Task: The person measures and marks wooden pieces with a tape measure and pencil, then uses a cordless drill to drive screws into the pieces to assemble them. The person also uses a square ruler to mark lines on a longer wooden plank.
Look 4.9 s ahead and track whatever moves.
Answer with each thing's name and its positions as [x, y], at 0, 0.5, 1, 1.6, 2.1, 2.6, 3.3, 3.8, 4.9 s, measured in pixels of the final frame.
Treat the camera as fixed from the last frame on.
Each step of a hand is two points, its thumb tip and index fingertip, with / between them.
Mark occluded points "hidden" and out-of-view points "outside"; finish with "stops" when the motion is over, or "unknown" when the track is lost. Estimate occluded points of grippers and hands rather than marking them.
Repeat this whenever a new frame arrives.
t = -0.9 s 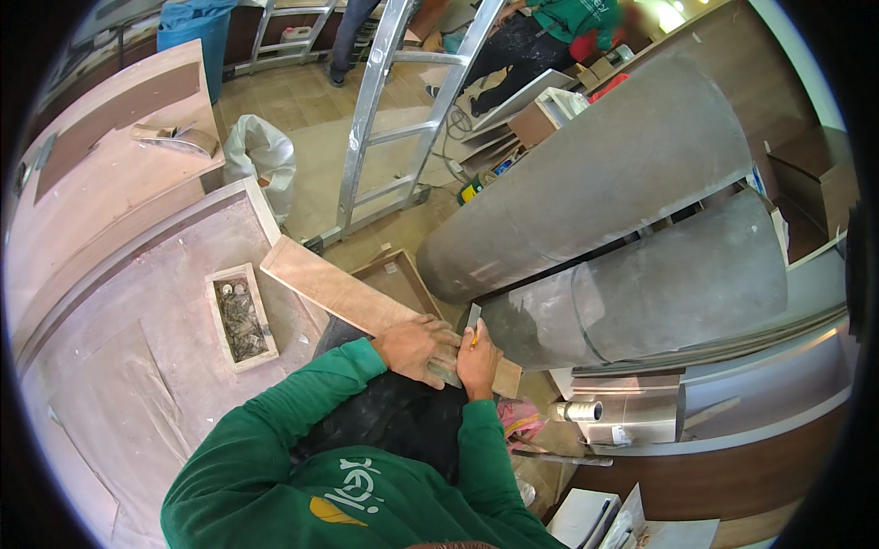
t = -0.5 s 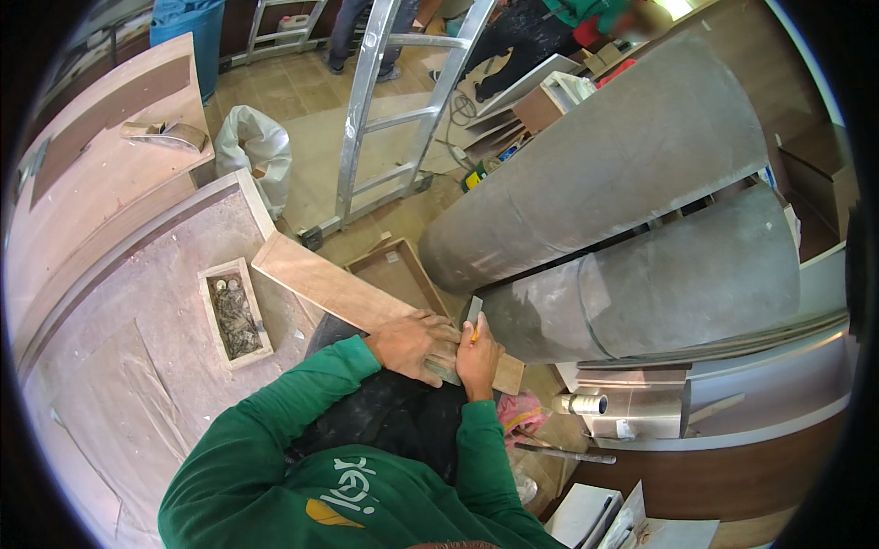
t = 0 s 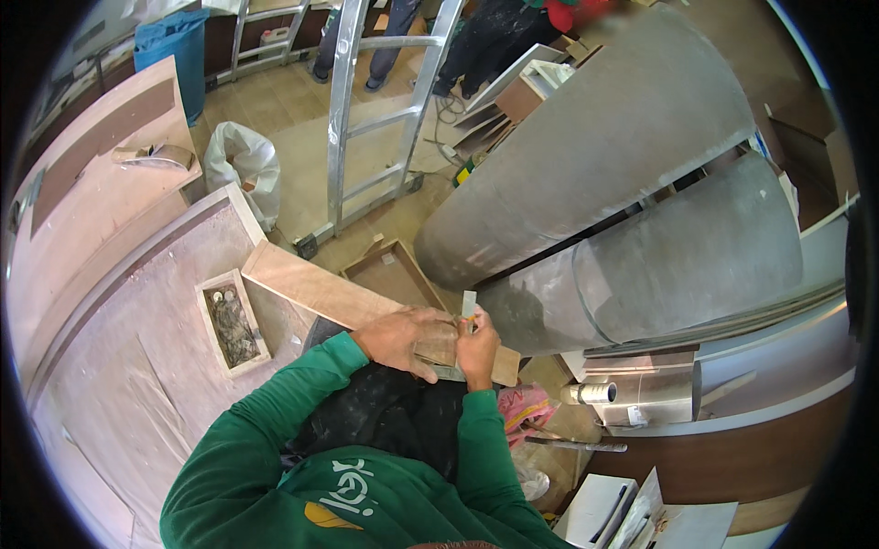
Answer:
long wooden plank: [368, 313] [274, 305] [168, 382] [186, 445] stops
left hand: [429, 378]/[455, 333] [290, 344]/[288, 279] [189, 408]/[147, 368] [215, 421]/[203, 387] [250, 495]/[247, 486] [278, 514]/[264, 505] [293, 525]/[287, 519] [293, 536]/[290, 534] [276, 511]/[275, 497]
right hand: [461, 317]/[473, 307] [523, 503]/[522, 505] [483, 483]/[482, 484] [497, 490]/[491, 489] [306, 464]/[303, 455] [307, 494]/[301, 482] [317, 501]/[312, 497] [302, 494]/[283, 482] [284, 487]/[278, 482]

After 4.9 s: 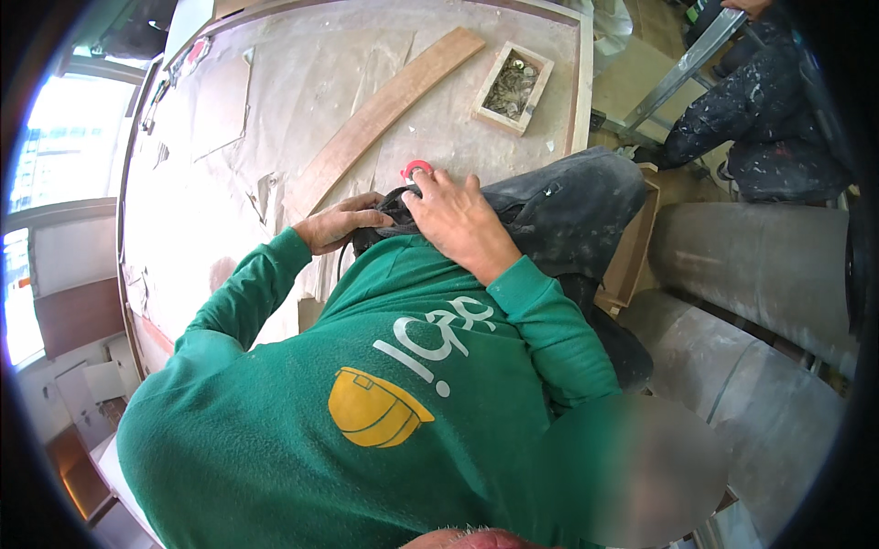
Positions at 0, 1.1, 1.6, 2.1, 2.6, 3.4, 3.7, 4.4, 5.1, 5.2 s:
left hand: [387, 217]/[396, 215] [397, 193]/[403, 199] [378, 213]/[387, 205] [334, 236]/[334, 240] [344, 231]/[343, 226] [379, 230]/[399, 206] [399, 225]/[425, 199] [411, 212]/[418, 190] [386, 214]/[399, 208] [382, 211]/[391, 208]
right hand: [424, 207]/[424, 200] [425, 222]/[430, 204] [429, 226]/[440, 194] [398, 227]/[400, 202] [398, 229]/[400, 212] [418, 242]/[431, 210] [460, 228]/[468, 223] [449, 233]/[460, 205] [424, 222]/[440, 201] [428, 223]/[444, 205]

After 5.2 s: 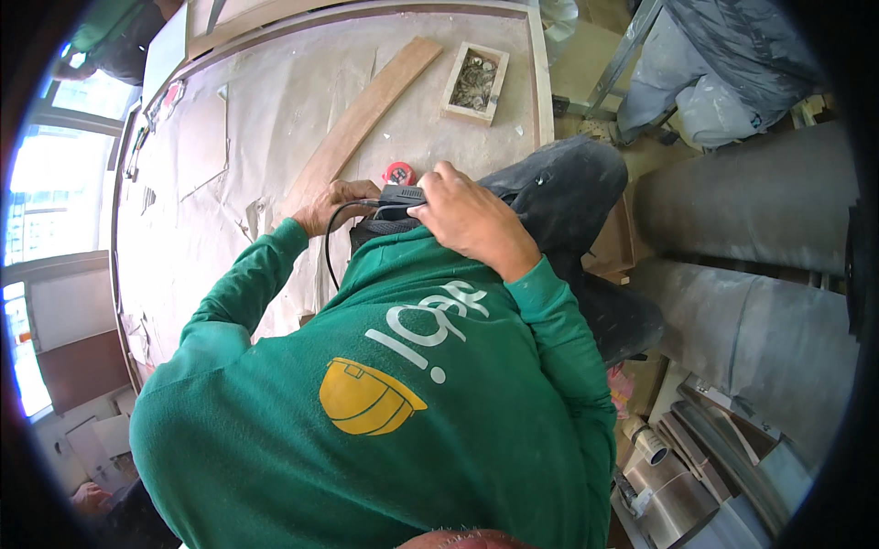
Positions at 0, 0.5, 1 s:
black device with cable: [402, 202] [423, 194] [399, 192]
left hand: [372, 212]/[380, 209] [389, 198]/[395, 204] [350, 190]/[364, 168]
right hand: [417, 211]/[430, 193] [442, 172]/[444, 186] [408, 160]/[427, 179]

